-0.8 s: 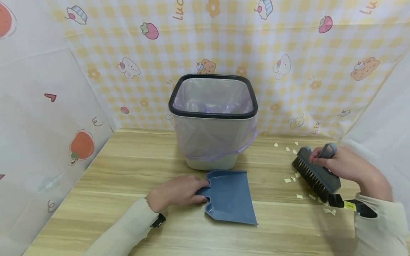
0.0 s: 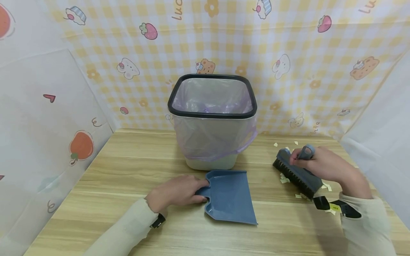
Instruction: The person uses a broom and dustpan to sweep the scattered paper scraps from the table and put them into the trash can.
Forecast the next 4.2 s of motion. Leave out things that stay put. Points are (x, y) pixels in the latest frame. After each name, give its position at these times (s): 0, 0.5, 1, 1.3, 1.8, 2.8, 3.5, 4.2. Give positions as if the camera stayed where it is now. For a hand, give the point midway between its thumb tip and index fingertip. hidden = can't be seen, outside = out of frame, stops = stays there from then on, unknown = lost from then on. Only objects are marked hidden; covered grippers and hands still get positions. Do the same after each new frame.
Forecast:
blue hand brush with black bristles: (298, 172) (302, 173) (301, 173) (296, 173) (294, 169) (309, 177) (299, 176) (289, 171)
pile of pale yellow paper scraps: (292, 188) (288, 188) (289, 189) (287, 190) (286, 190) (289, 193) (285, 191) (282, 189)
right hand: (291, 162) (296, 161) (295, 163) (292, 162) (289, 161) (302, 165) (292, 164) (284, 165)

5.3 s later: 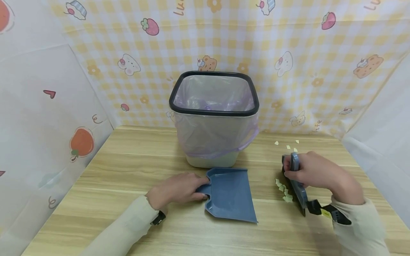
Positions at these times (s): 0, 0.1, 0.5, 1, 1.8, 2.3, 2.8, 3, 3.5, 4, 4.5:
blue hand brush with black bristles: (295, 181) (294, 181) (290, 180) (284, 180) (286, 182) (279, 181) (279, 182) (276, 182) (265, 181) stops
pile of pale yellow paper scraps: (284, 190) (284, 190) (283, 189) (273, 189) (273, 189) (271, 190) (270, 190) (267, 190) (256, 192) (245, 195) (243, 200)
right hand: (285, 175) (284, 176) (281, 172) (277, 171) (275, 174) (268, 175) (267, 175) (266, 175) (256, 175) (257, 174) (256, 179)

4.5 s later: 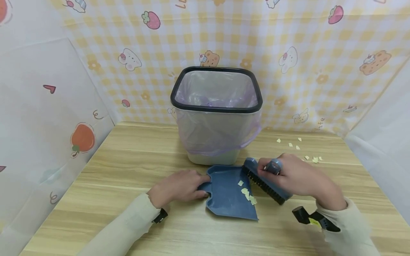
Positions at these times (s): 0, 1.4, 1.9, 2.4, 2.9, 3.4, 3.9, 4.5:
blue hand brush with black bristles: (267, 179) (256, 176) (249, 181) (256, 186) (253, 178) (256, 175) stops
right hand: (258, 177) (253, 181) (249, 190) (252, 189) (249, 183) (251, 181) stops

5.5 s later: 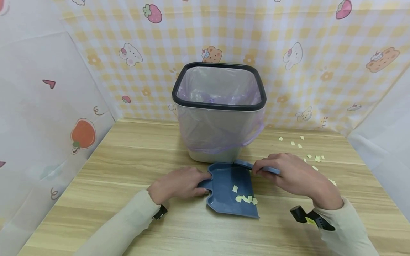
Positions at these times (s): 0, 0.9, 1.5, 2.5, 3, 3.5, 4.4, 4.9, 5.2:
blue hand brush with black bristles: (258, 170) (258, 169) (258, 170) (258, 170) (258, 172) (273, 166) (323, 157) stops
right hand: (254, 175) (254, 175) (254, 175) (255, 176) (255, 178) (273, 169) (322, 149) stops

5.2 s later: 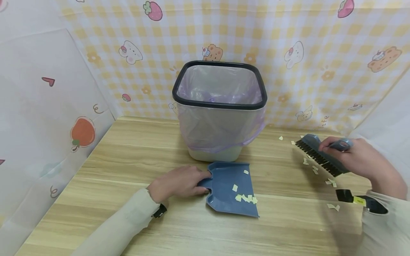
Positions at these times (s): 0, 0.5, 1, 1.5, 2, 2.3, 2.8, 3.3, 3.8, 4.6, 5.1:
blue hand brush with black bristles: (323, 154) (312, 156) (299, 159) (281, 170) (290, 168) (301, 176) (283, 176) (281, 170) (286, 177) (275, 181) (256, 182)
right hand: (322, 151) (311, 154) (295, 157) (277, 169) (284, 166) (293, 163) (273, 166) (274, 168) (283, 175) (263, 171) (250, 173)

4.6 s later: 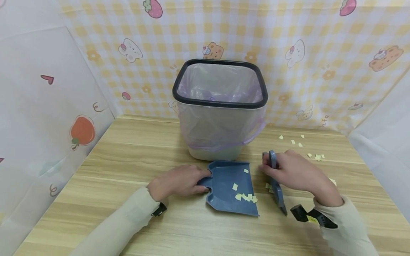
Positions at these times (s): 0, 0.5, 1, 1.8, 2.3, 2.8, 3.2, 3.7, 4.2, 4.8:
blue plastic dustpan: (231, 187) (230, 187) (231, 187) (237, 190) (245, 188) (248, 123) (222, 74) (206, 59) (216, 53) (211, 66)
blue hand brush with black bristles: (275, 181) (256, 182) (268, 178) (279, 175) (286, 177) (280, 179) (279, 176) stops
pile of pale yellow paper scraps: (246, 196) (245, 195) (241, 196) (248, 200) (261, 201) (273, 134) (241, 79) (217, 84) hidden hidden
left hand: (205, 188) (205, 188) (205, 188) (208, 188) (209, 181) (203, 122) (186, 74) (176, 58) (181, 48) (169, 80)
right hand: (263, 170) (251, 172) (265, 168) (274, 161) stops

